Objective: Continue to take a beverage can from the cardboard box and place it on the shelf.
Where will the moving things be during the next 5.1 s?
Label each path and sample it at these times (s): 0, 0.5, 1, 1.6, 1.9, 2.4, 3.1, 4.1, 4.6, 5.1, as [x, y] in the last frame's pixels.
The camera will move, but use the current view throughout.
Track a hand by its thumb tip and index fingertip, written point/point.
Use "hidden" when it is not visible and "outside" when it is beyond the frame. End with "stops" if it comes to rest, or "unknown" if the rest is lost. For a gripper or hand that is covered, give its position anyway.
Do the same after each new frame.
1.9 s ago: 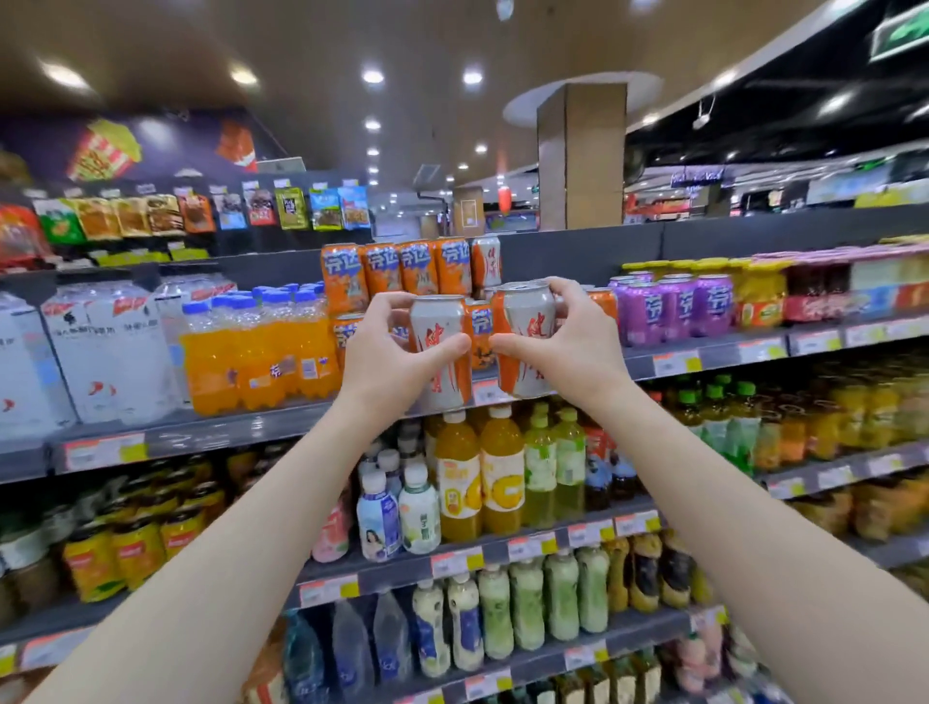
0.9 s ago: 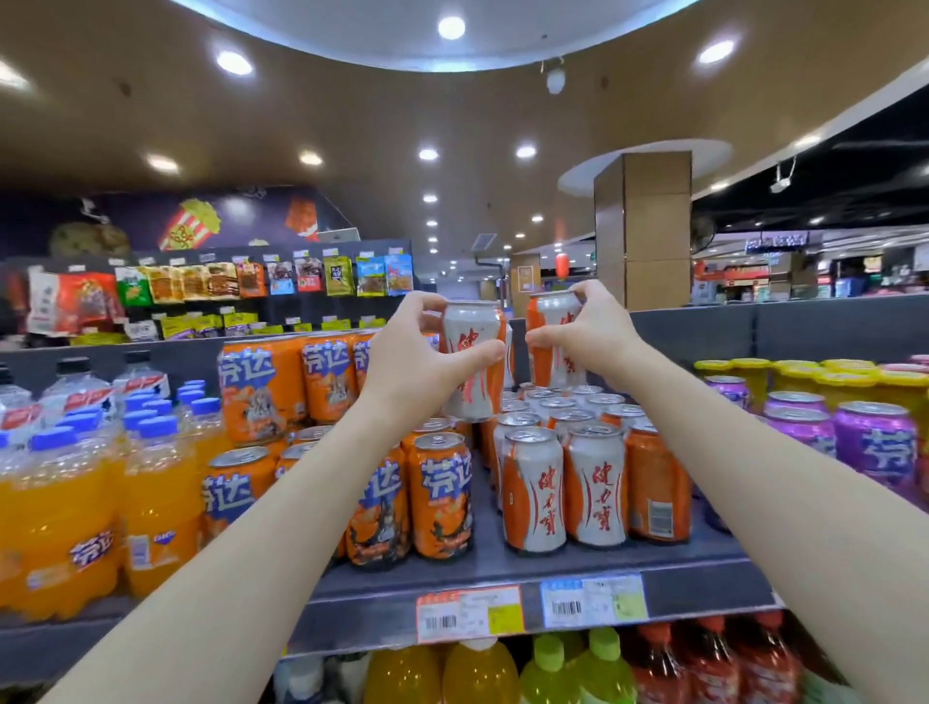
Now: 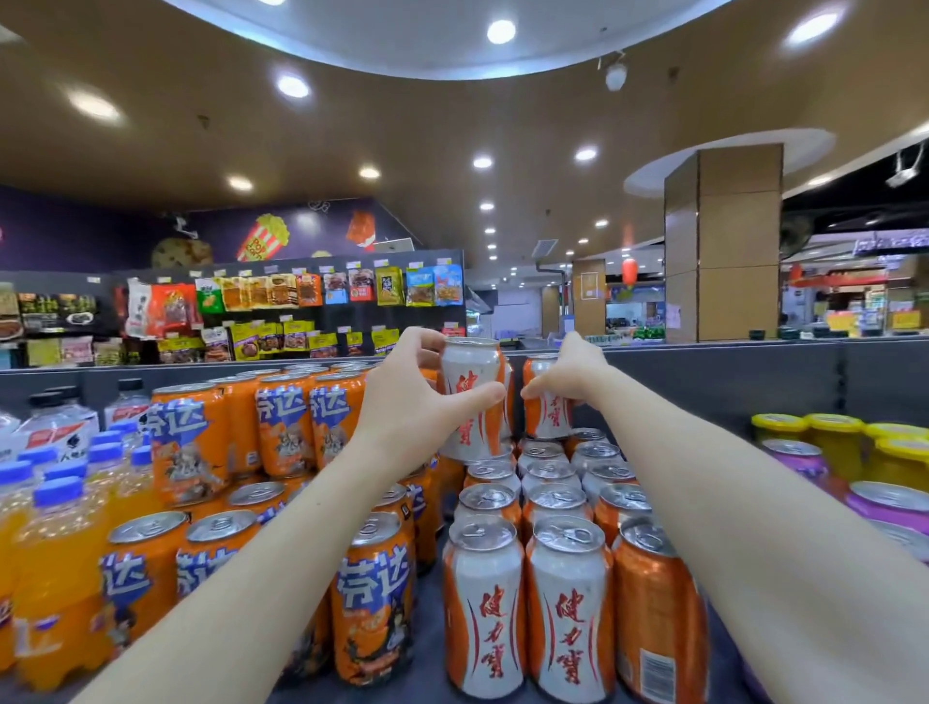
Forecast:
white and orange beverage can: [473, 399] [483, 412] [494, 416] [528, 397] [586, 386] [587, 395] [581, 395] [581, 395] [581, 395] hidden
left hand: [502, 385]/[451, 339] [512, 396]/[461, 350] [521, 399]/[475, 359] [557, 385]/[507, 340] [526, 406]/[493, 354] [546, 408]/[525, 370] [528, 412]/[506, 365] outside unknown
right hand: [519, 393]/[565, 346] [509, 389]/[561, 340] [517, 392]/[569, 334] [506, 387]/[532, 359] [569, 374]/[591, 358] [573, 386]/[595, 359] [572, 383]/[603, 332] outside unknown

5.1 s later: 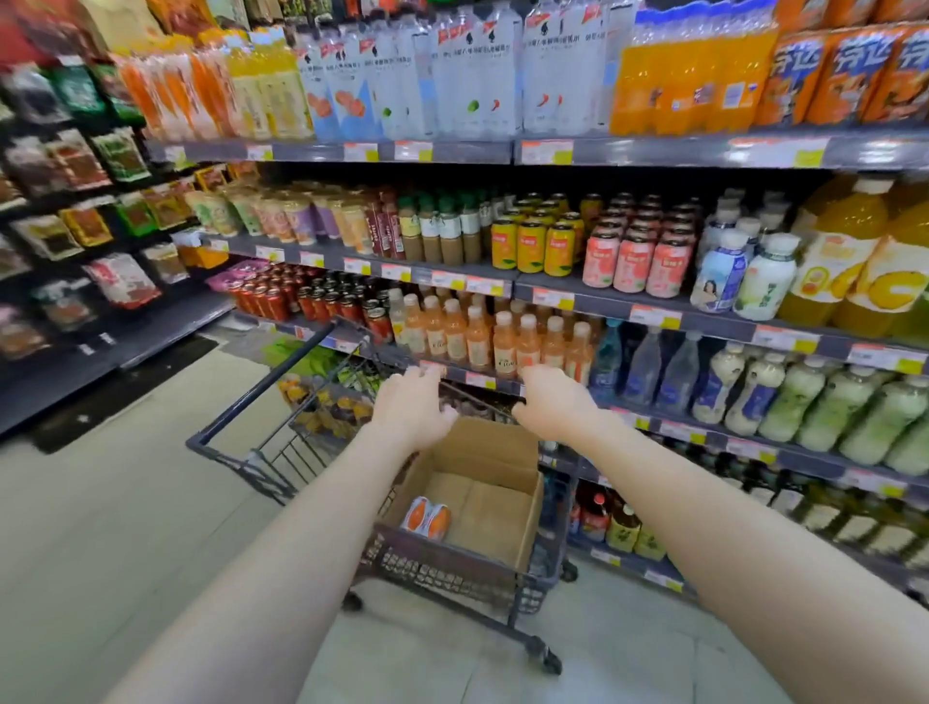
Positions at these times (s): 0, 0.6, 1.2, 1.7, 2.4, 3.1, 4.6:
white and orange beverage can: [437, 523] [437, 523] [437, 523] [430, 527] [443, 533] [471, 449] outside
white and orange beverage can: [417, 515] [417, 515] [417, 515] [414, 517] [420, 528] [430, 437] [904, 52]
left hand: [455, 403]/[439, 368] [363, 436]/[360, 422] [407, 479]/[402, 474] [415, 504]/[410, 498] [434, 517]/[418, 516] [437, 436]/[434, 422] outside
right hand: [520, 401]/[524, 387] [405, 460]/[415, 454] [436, 479]/[443, 491] [422, 495]/[423, 517] [431, 510]/[447, 517] [454, 436]/[473, 430] outside

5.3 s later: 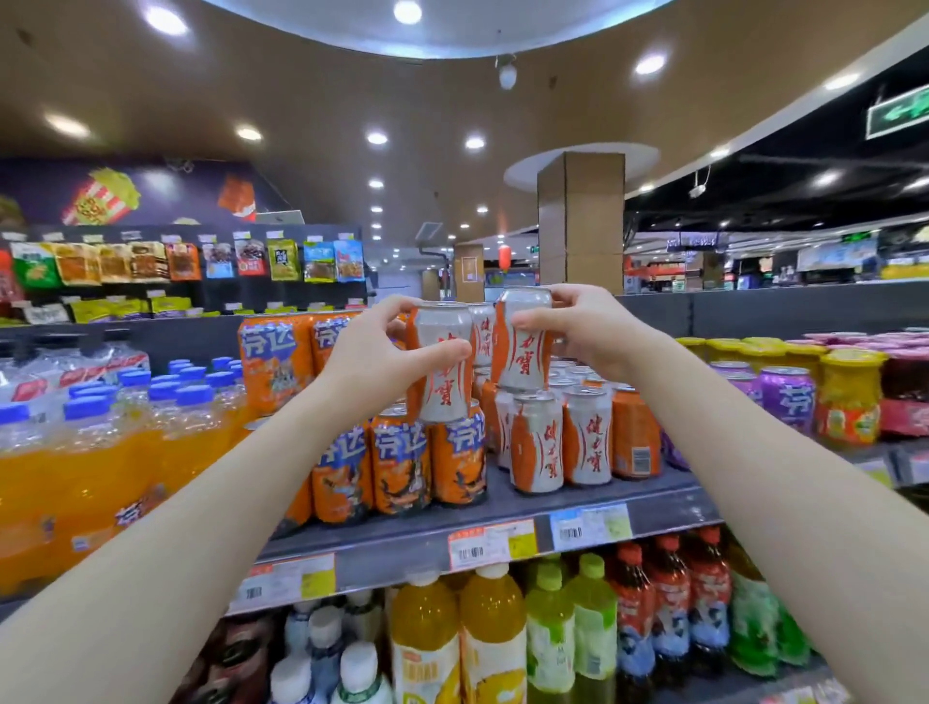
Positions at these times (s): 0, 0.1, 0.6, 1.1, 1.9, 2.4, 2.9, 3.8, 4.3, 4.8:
white and orange beverage can: [521, 340] [515, 323] [493, 324] [488, 334] stops
white and orange beverage can: [440, 363] [437, 355] [438, 327] [443, 333] [453, 328] [460, 325] [483, 316] [525, 321] [517, 335] [518, 335]
left hand: [465, 342]/[435, 307] [465, 334]/[435, 303] [470, 299]/[443, 274] [476, 304]/[448, 278] [488, 303]/[459, 278] [496, 300]/[466, 276] [521, 290]/[490, 269] [520, 324]/[498, 272] [511, 327]/[485, 278] [508, 325]/[486, 277]
right hand: [516, 325]/[519, 310] [514, 310]/[515, 295] [490, 314]/[496, 294] [485, 323]/[492, 296] [481, 325]/[494, 309] [482, 320]/[503, 314] [499, 244]/[491, 269] [527, 295]/[535, 300] [520, 310]/[526, 313] [526, 306]/[539, 305]

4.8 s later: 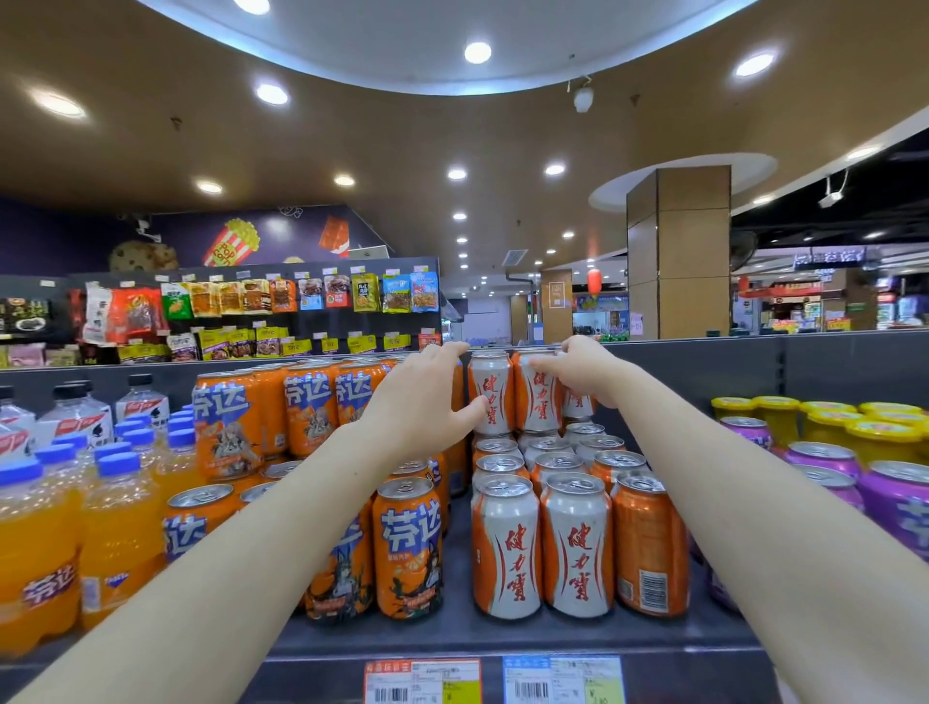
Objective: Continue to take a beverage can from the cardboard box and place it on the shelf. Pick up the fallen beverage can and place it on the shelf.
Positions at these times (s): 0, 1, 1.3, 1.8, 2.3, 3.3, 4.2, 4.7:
left hand: [487, 390]/[467, 331] [362, 449]/[342, 384] [109, 657]/[126, 554] outside unknown
right hand: [531, 361]/[556, 357] [476, 435]/[472, 414] [286, 655]/[310, 586] outside unknown

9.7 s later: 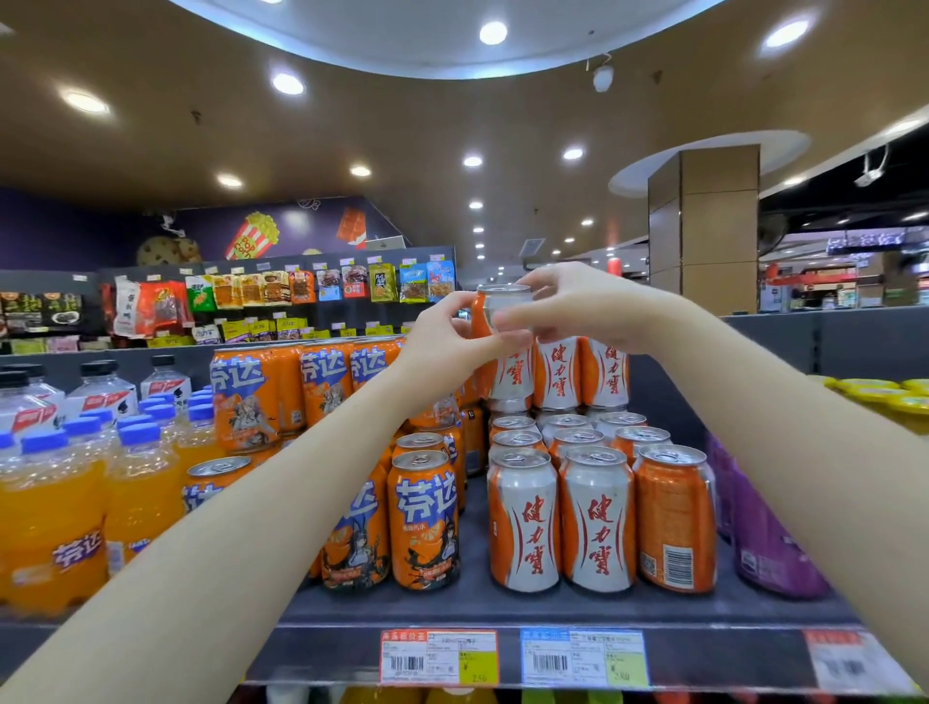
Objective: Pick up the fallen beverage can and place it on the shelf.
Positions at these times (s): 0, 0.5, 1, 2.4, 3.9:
white and orange beverage can: [502, 344] [508, 363] [510, 379] [523, 380] [523, 380]
left hand: [526, 332]/[501, 298] [486, 367]/[464, 314] [479, 375]/[469, 332] [547, 488]/[532, 453] [606, 484]/[592, 451]
right hand: [491, 317]/[506, 294] [489, 340]/[519, 313] [485, 358]/[516, 343] [579, 483]/[578, 436] [649, 476]/[674, 469]

